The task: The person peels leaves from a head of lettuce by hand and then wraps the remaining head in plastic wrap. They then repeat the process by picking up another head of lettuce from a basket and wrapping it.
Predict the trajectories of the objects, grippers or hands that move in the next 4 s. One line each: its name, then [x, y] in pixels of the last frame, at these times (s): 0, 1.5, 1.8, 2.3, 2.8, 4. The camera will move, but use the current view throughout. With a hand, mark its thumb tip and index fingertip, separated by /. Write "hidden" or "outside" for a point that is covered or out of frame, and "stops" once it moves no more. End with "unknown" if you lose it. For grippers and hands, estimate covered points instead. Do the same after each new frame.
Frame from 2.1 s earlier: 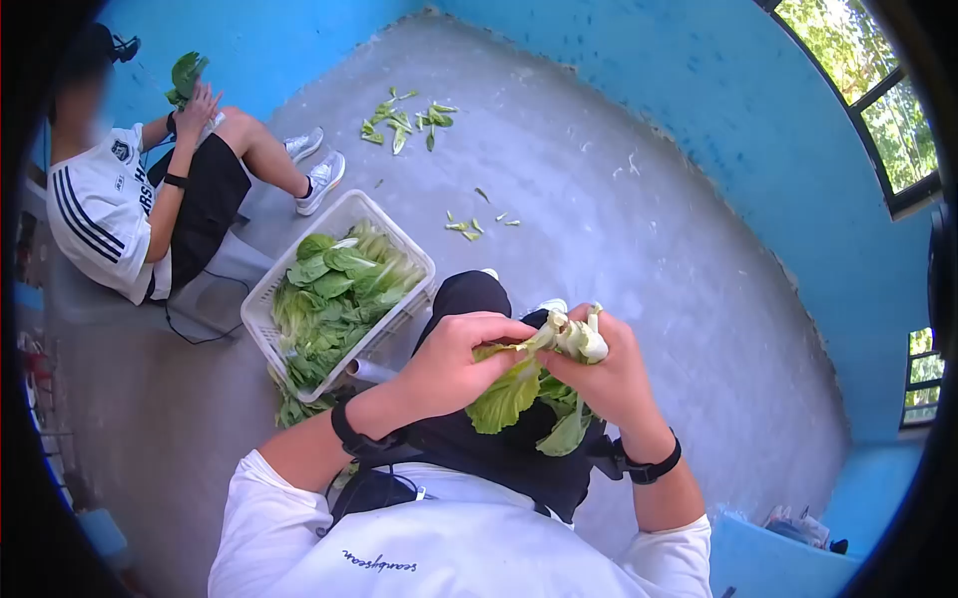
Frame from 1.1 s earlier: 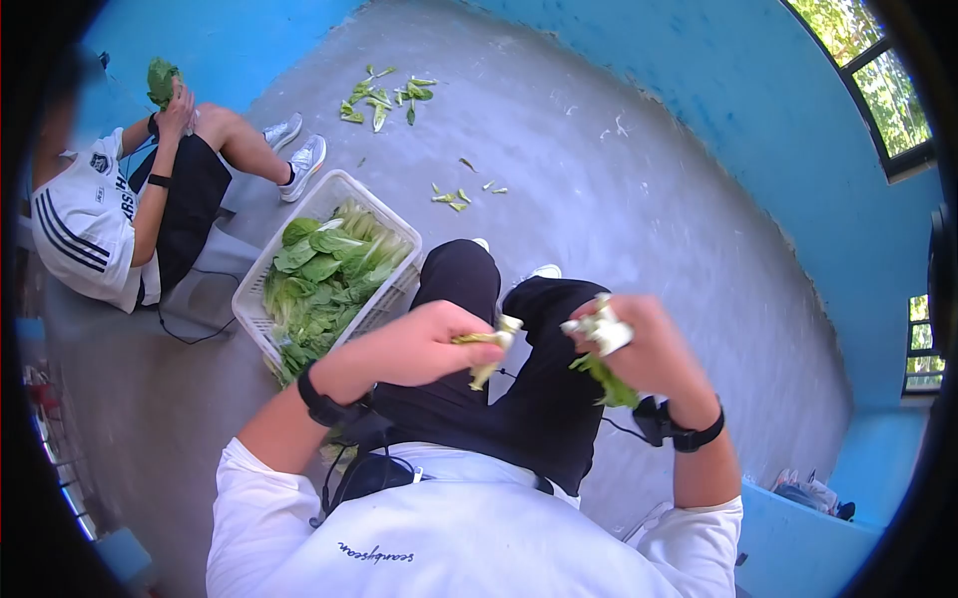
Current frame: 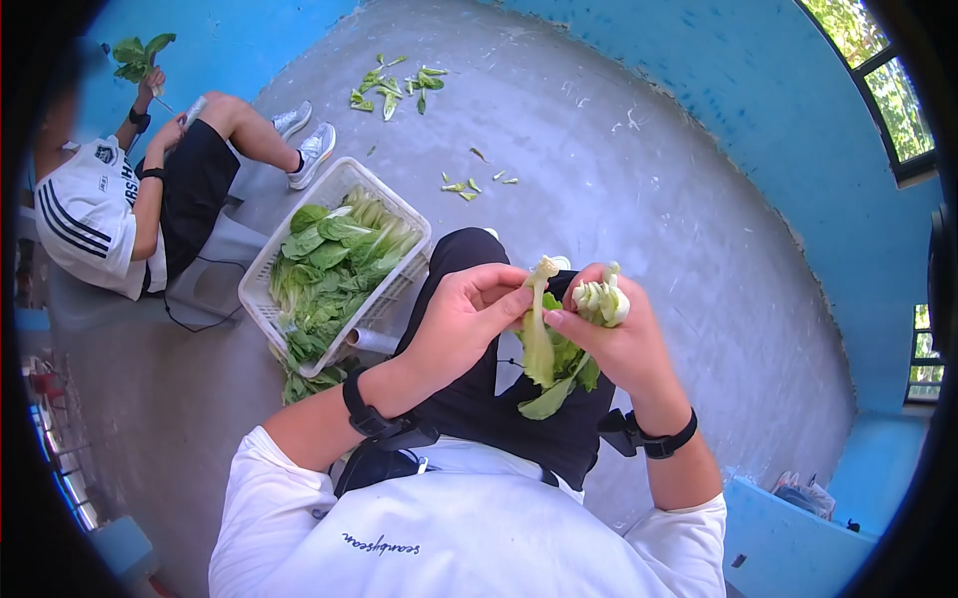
head of green lettuce: [581, 341] [627, 331] [594, 305] [551, 332] [564, 345] [553, 304]
small lettuce stalk piece: [540, 284] hidden [479, 98] stops
left hand: [527, 291]/[539, 287] [528, 210]/[516, 163] [606, 365]/[594, 228] [564, 361]/[555, 338] [581, 373]/[588, 340] [475, 354]/[497, 279]
right hand: [550, 317]/[569, 306] [624, 304]/[625, 299] [580, 274]/[585, 239] [555, 337]/[532, 266] [568, 316]/[572, 298] [710, 191]/[693, 200]

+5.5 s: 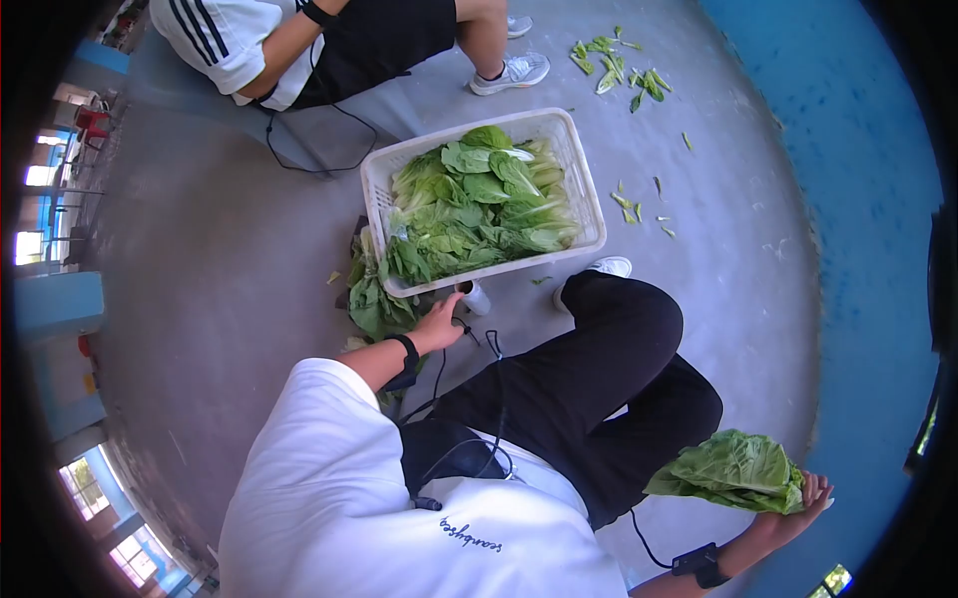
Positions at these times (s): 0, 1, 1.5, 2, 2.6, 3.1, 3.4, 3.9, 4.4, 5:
head of green lettuce: [737, 474] [746, 474] [754, 488] [759, 506] [761, 504] [752, 520] [754, 515] [751, 502] [741, 486] [727, 491]
roll of plastic wrap: [473, 298] [510, 283] [630, 371] [636, 441] [630, 427] [626, 432] [631, 426] [646, 382] [676, 373] [673, 378]
sheet of clear plastic wrap: hidden hidden [728, 435] [733, 498] [726, 491] [723, 503] [731, 492] [744, 423] [769, 406] [758, 412]
left hand: [458, 327]/[459, 292] [512, 290]/[495, 271] [680, 450]/[711, 414] [704, 487]/[745, 404] [674, 477]/[726, 414] [703, 463]/[713, 391] [680, 453]/[712, 378] [713, 400]/[715, 332] [745, 413]/[744, 331] [739, 420]/[735, 333]
right hand: [829, 485]/[819, 493] [821, 469]/[814, 465] [740, 478]/[761, 457] [743, 502]/[762, 497] [736, 512]/[756, 503] [727, 532]/[749, 525] [733, 522]/[754, 518] [758, 478]/[772, 485] [704, 482]/[728, 472] [717, 479]/[733, 472]

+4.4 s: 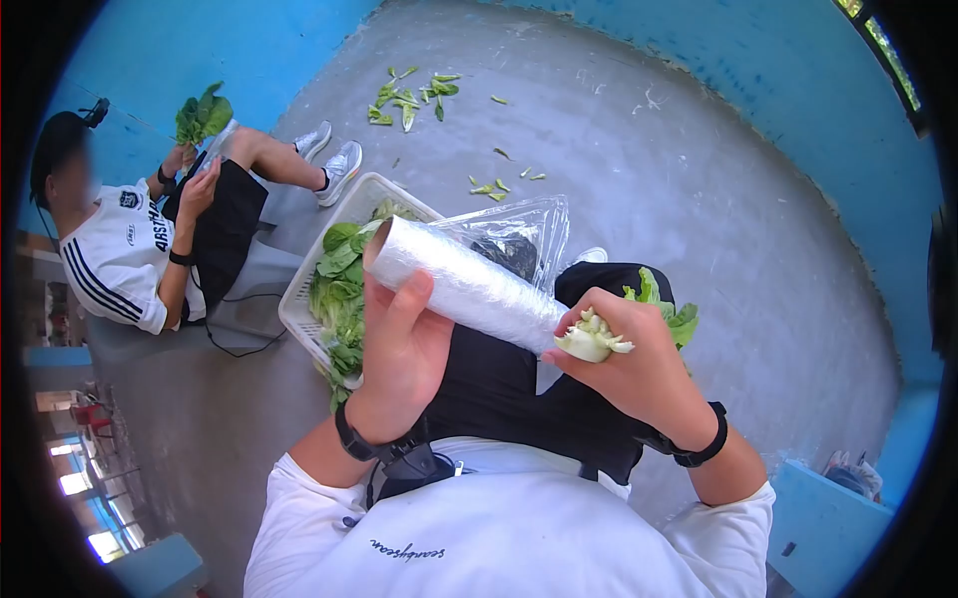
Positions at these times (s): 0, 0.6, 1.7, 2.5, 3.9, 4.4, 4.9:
head of green lettuce: [621, 329] [619, 346] [586, 335] [581, 349] [665, 313] [657, 325] [666, 358]
roll of plastic wrap: [473, 289] [465, 298] [416, 298] [420, 312] [495, 276] [478, 290] [442, 356]
sheet of clear plastic wrap: [516, 239] [494, 256] [418, 258] [422, 266] [505, 252] [494, 270] [525, 328]
left hand: [421, 274]/[405, 220] [423, 284]/[379, 232] [355, 267]/[367, 228] [374, 282]/[380, 243] [366, 254]/[420, 246] [369, 260]/[408, 251] [331, 294]/[393, 263]
right hand: [551, 359]/[578, 329] [586, 344]/[603, 323] [536, 338]/[556, 319] [544, 342]/[560, 325] [605, 325]/[606, 319] [623, 320]/[637, 310] [664, 315]/[680, 312]

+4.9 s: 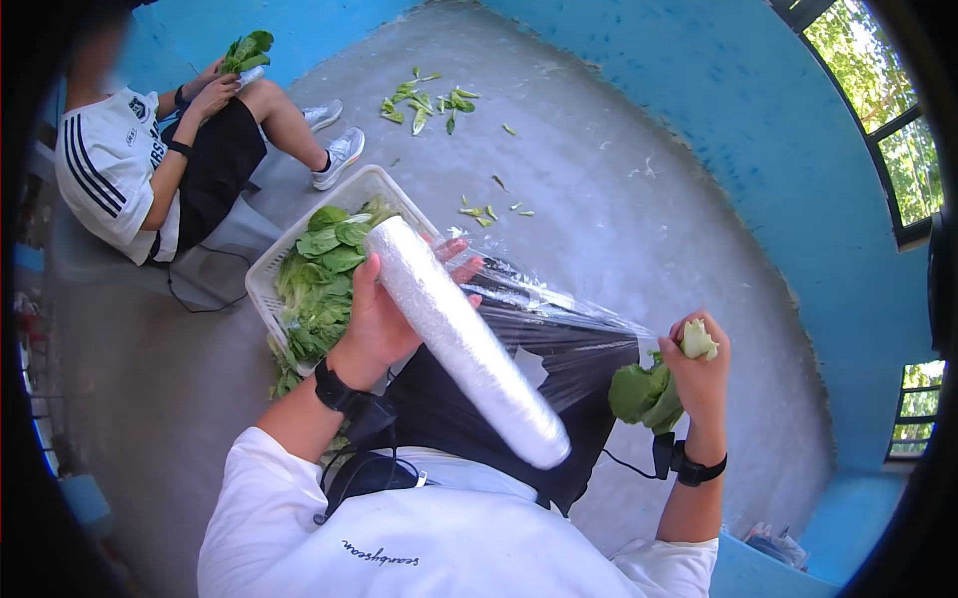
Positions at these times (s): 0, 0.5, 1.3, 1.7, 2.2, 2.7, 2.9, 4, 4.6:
head of green lettuce: [662, 378] [665, 400] [602, 393] [645, 391] [658, 393] [670, 392] [688, 397] [718, 431] [695, 434]
roll of plastic wrap: [465, 341] [449, 348] [485, 382] [489, 366] [483, 359] [484, 357] [479, 357] [301, 235] [354, 353]
sheet of clear plastic wrap: [554, 326] [530, 365] [545, 380] [560, 394] [564, 375] [573, 380] [579, 383] [609, 371] [591, 381]
left hand: [365, 248]/[433, 237] [408, 253]/[469, 257] [448, 310]/[539, 321] [503, 361]/[531, 297] [497, 360]/[514, 294] [484, 369]/[505, 289] [465, 342]/[504, 287] [287, 220]/[261, 190] [361, 355]/[348, 339]
right hand: [665, 340]/[680, 338] [647, 378]/[660, 362] [574, 409]/[597, 391] [609, 417]/[639, 400] [627, 386]/[643, 371] [646, 395]/[665, 387] [672, 404]/[691, 401] [718, 386]/[730, 392] [706, 383]/[715, 384]

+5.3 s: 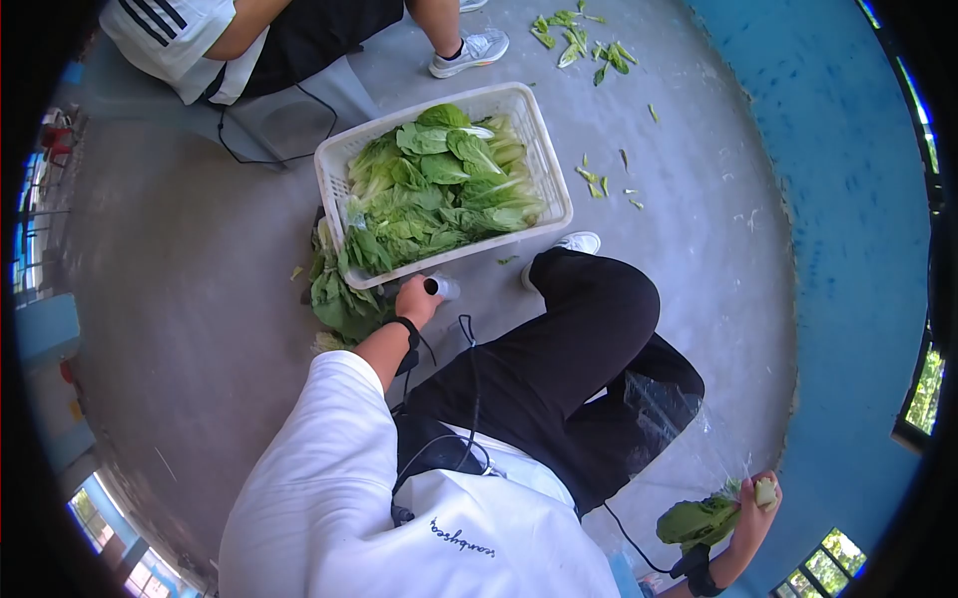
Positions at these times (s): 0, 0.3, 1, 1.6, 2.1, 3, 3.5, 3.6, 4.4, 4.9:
head of green lettuce: [716, 514] [717, 512] [718, 511] [742, 512] [739, 485] [688, 417] [693, 419] [705, 423] [715, 454] [692, 491]
sheet of clear plastic wrap: [671, 422] [671, 420] [672, 426] [720, 450] [675, 447] [589, 353] [595, 361] [597, 365] [603, 357] [619, 366]
left hand: [443, 299]/[429, 286] [443, 287]/[428, 272] [458, 290]/[453, 290] [676, 405]/[686, 344] [650, 411]/[643, 409] [538, 302]/[534, 301] [541, 296]/[536, 297] [549, 300]/[543, 300] [569, 299]/[576, 248] [625, 339]/[623, 335]
right hand: [748, 479]/[752, 489] [748, 477]/[752, 486] [751, 481]/[753, 491] [754, 508]/[756, 513] [757, 444]/[755, 448] [668, 369]/[675, 350] [680, 377]/[682, 359] [686, 384]/[689, 368] [706, 417]/[716, 402] [665, 463]/[675, 448]

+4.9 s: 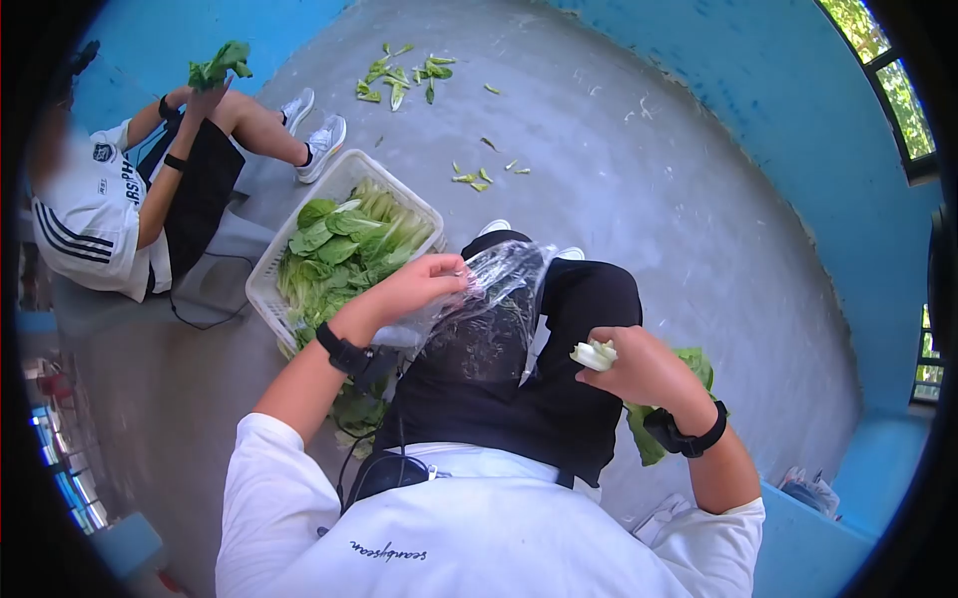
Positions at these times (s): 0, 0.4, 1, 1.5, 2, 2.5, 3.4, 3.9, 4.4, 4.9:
head of green lettuce: [650, 389] [638, 385] [660, 387] [671, 362] [673, 372] [668, 372] [675, 389] [656, 335] [667, 314] [671, 345]
sheet of clear plastic wrap: [485, 311] [502, 318] [536, 338] [532, 328] [532, 335] [531, 339] [561, 331] [565, 341] [570, 325] [563, 314]
left hand: [467, 285]/[472, 283] [452, 306]/[491, 275] [462, 291]/[466, 296] [454, 272]/[447, 283] [454, 289]/[452, 288] [526, 258]/[537, 225] [583, 259]/[588, 246] [609, 300]/[623, 268] [553, 276]/[554, 259] [522, 284]/[497, 280]
right hand: [585, 376]/[595, 354] [585, 371]/[590, 352] [624, 374]/[629, 357] [639, 350]/[642, 337] [640, 360]/[640, 352] [634, 354]/[640, 345] [650, 360]/[649, 348] [630, 300]/[631, 286] [647, 271]/[654, 265] [655, 302]/[661, 297]

